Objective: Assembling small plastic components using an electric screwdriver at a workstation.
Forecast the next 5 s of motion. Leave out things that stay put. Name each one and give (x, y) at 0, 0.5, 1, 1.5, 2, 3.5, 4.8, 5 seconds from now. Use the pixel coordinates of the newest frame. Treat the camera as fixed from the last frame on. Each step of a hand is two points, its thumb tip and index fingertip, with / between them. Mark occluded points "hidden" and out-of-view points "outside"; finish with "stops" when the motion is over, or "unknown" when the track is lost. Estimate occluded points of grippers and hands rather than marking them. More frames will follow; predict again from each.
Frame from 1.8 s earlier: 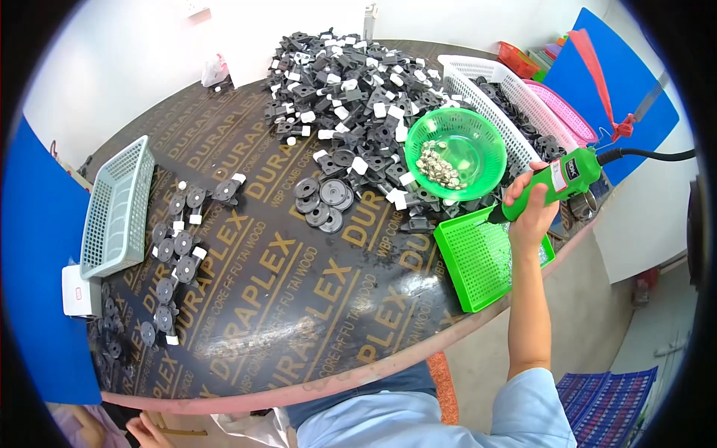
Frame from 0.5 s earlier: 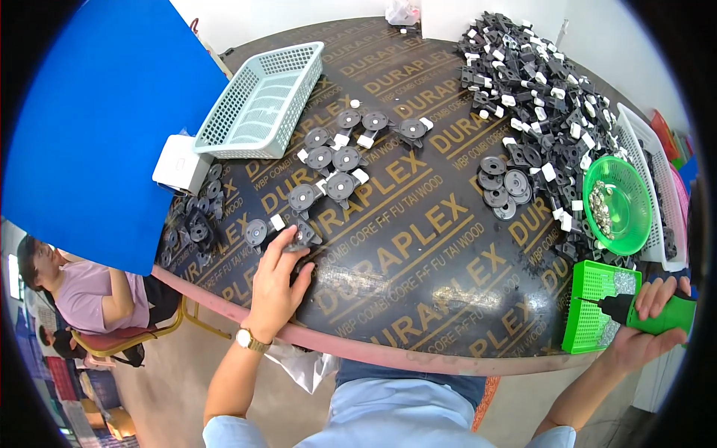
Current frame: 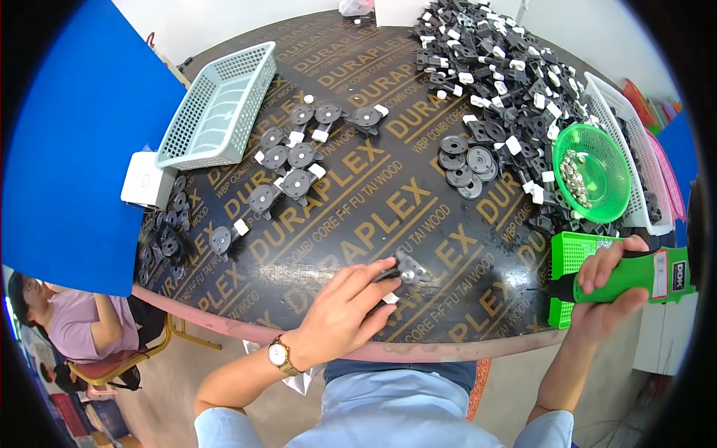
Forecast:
green electric screwdriver: (627, 278) (614, 282) (615, 287) (615, 286) (618, 288) (598, 238) (662, 242) (664, 239)
black round plastic disc: (388, 272) (349, 292) (358, 303) (391, 295) (425, 277) (458, 252) (457, 260) (476, 268)
black plastic base with white tab: (407, 272) (419, 276) (419, 276) (419, 276) (406, 290) (462, 265) hidden hidden
left hand: (384, 309)/(390, 286) (348, 317)/(345, 266) (361, 331)/(358, 285) (384, 322)/(391, 277) (411, 303)/(418, 262) (444, 291)/(458, 256) (429, 290)/(454, 261) (435, 288)/(469, 272)
right hand: (645, 302)/(626, 235) (644, 306)/(626, 237) (640, 313)/(623, 242) (641, 313)/(624, 241) (639, 322)/(626, 247) (620, 312)/(584, 186) (667, 273)/(640, 197) (667, 257)/(652, 210)

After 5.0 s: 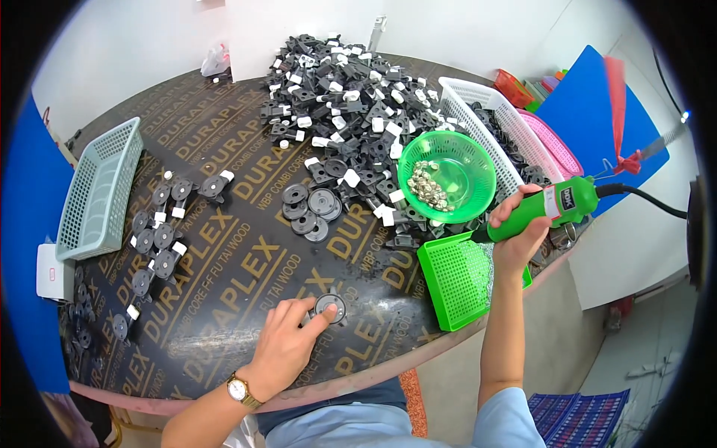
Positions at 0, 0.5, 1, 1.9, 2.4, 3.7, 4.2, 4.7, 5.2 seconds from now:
green electric screwdriver: (543, 209) (533, 204) (529, 201) (415, 264) (419, 259) (422, 263) (408, 245) (532, 231) (536, 208)
black round plastic disc: (329, 308) (327, 310) (328, 309) (335, 307) (335, 307) (334, 311) (336, 309) (320, 307) (319, 320)
black plastic base with white tab: hidden hidden hidden hidden hidden hidden hidden (325, 322) (307, 301)
left hand: (309, 332)/(334, 310) (308, 334)/(333, 309) (308, 334)/(332, 309) (320, 333)/(338, 304) (321, 333)/(339, 305) (336, 331)/(329, 297) (341, 327)/(329, 297) (317, 330)/(326, 307) (324, 340)/(322, 319)
right hand: (550, 226)/(521, 187) (537, 219)/(509, 189) (514, 194)/(512, 185) (366, 322)/(360, 237) (382, 307)/(371, 229) (394, 306)/(377, 232) (327, 281)/(355, 236) (526, 249)/(498, 202) (526, 207)/(517, 190)

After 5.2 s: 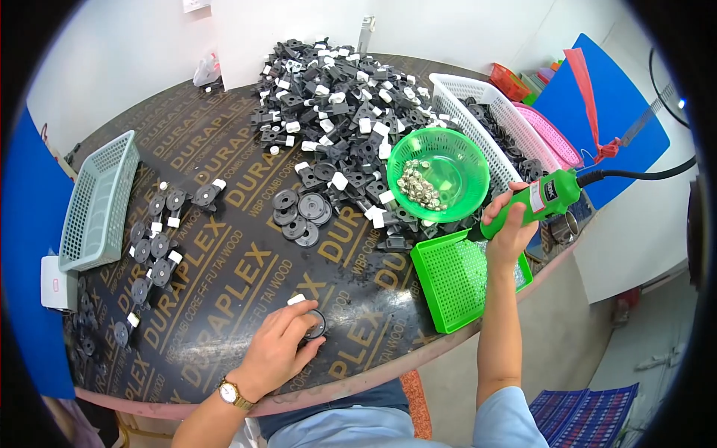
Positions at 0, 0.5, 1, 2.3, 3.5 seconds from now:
green electric screwdriver: (533, 203) (529, 197) (509, 238) (473, 262) (542, 215)
black round plastic disc: (313, 324) (315, 320) (316, 317) (280, 370) hidden
black plastic base with white tab: (300, 305) (318, 305) (327, 307) (290, 363) hidden
black disc assembly with white tab: (122, 334) (122, 334) (122, 334) (122, 334) (216, 368)
left hand: (318, 343)/(316, 323) (308, 342)/(322, 317) (321, 337)/(316, 301) (286, 387)/(272, 366) (209, 389)/(206, 372)
right hand: (522, 202)/(513, 185) (511, 197)/(506, 185) (534, 262)/(479, 197) (486, 293)/(439, 213) (535, 230)/(525, 195)

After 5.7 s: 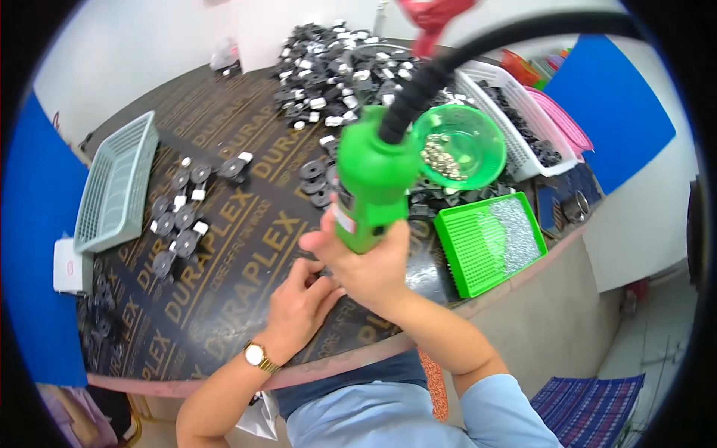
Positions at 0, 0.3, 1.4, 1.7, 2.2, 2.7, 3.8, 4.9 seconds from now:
green electric screwdriver: (370, 179) (515, 169) (555, 179) (467, 194) (427, 198) (447, 206) (430, 202) (557, 182)
black disc assembly with white tab: (325, 277) (340, 271) (346, 278) (345, 276) (343, 277) (341, 279) (342, 279) (339, 272)
left hand: (341, 294)/(335, 281) (333, 291)/(330, 281) (344, 300)/(337, 289) (348, 298)/(346, 287) (349, 300)/(348, 286) (345, 289)/(341, 273) (355, 296)/(341, 263) (343, 303)/(346, 290)
right hand: (297, 238)/(342, 198) (524, 195)/(473, 152) (549, 178)/(536, 157) (481, 241)/(409, 169) (438, 247)/(378, 178) (509, 249)/(403, 168) (439, 256)/(380, 178) (559, 185)/(540, 166)

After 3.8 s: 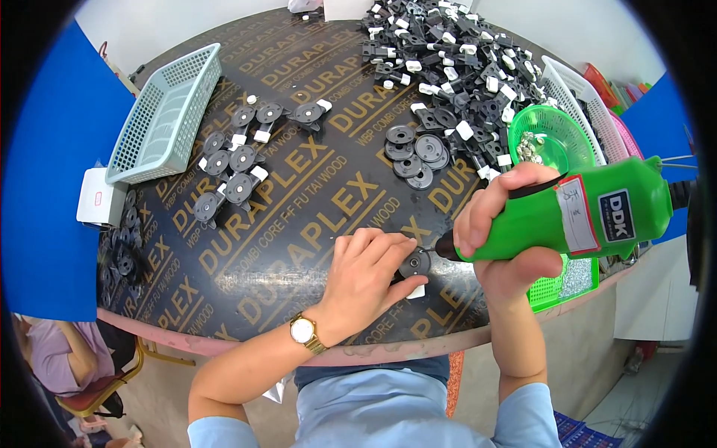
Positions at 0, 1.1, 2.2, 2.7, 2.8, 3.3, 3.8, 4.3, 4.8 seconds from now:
green electric screwdriver: (562, 216) (633, 222) (615, 233) (571, 243) (573, 241) (561, 226) (599, 258) (626, 254) (629, 269)
black disc assembly with white tab: (414, 264) (406, 257) (424, 276) (425, 276) (425, 276) (425, 278) (385, 297) hidden hidden
left hand: (418, 284)/(414, 245) (403, 289)/(411, 275) (422, 301)/(429, 258) (423, 300)/(428, 258) (424, 301)/(428, 258) (425, 300)/(426, 262) (398, 311)/(390, 280) (243, 369)/(233, 360) (326, 136)/(309, 95)
right hand: (566, 282)/(503, 168) (636, 227)/(620, 199) (653, 279)/(597, 183) (580, 314)/(520, 190) (577, 315)/(520, 190) (531, 289)/(499, 201) (612, 311)/(569, 203) (639, 264)/(623, 225) (634, 285)/(624, 236)

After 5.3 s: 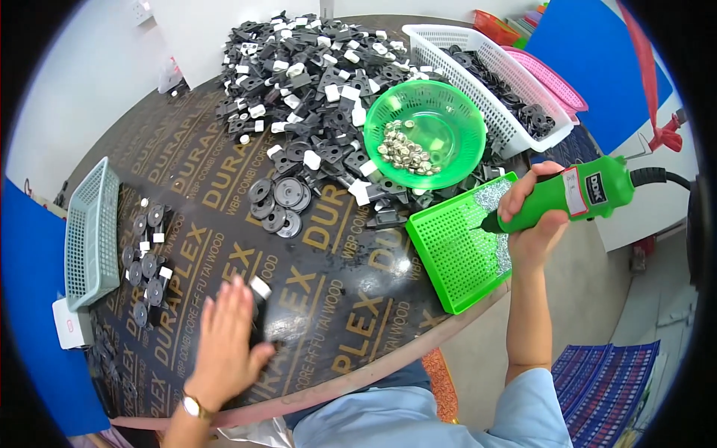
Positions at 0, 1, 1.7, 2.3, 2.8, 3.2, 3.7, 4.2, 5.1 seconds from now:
green electric screwdriver: (562, 196) (558, 183) (379, 296) (337, 255) (562, 188) (555, 184) (555, 215) (334, 288) (578, 192)
black disc assembly with white tab: (257, 305) (322, 317) (321, 314) (315, 318) (301, 313) (300, 312) (309, 312) (310, 313) (296, 295)
left hand: (272, 348)/(245, 291) (322, 347)/(325, 309) (330, 342)/(322, 318) (333, 340)/(321, 318) (291, 321)/(302, 316) (289, 322)/(301, 316) (325, 344)/(316, 315) (322, 345)/(318, 315) (297, 334)/(297, 303)
right hand: (564, 223)/(532, 165) (561, 196)/(537, 155) (383, 383)/(318, 236) (258, 328)/(288, 246) (564, 201)/(538, 159) (558, 198)/(534, 162) (592, 249)/(528, 153) (349, 379)/(290, 230) (599, 211)/(549, 160)

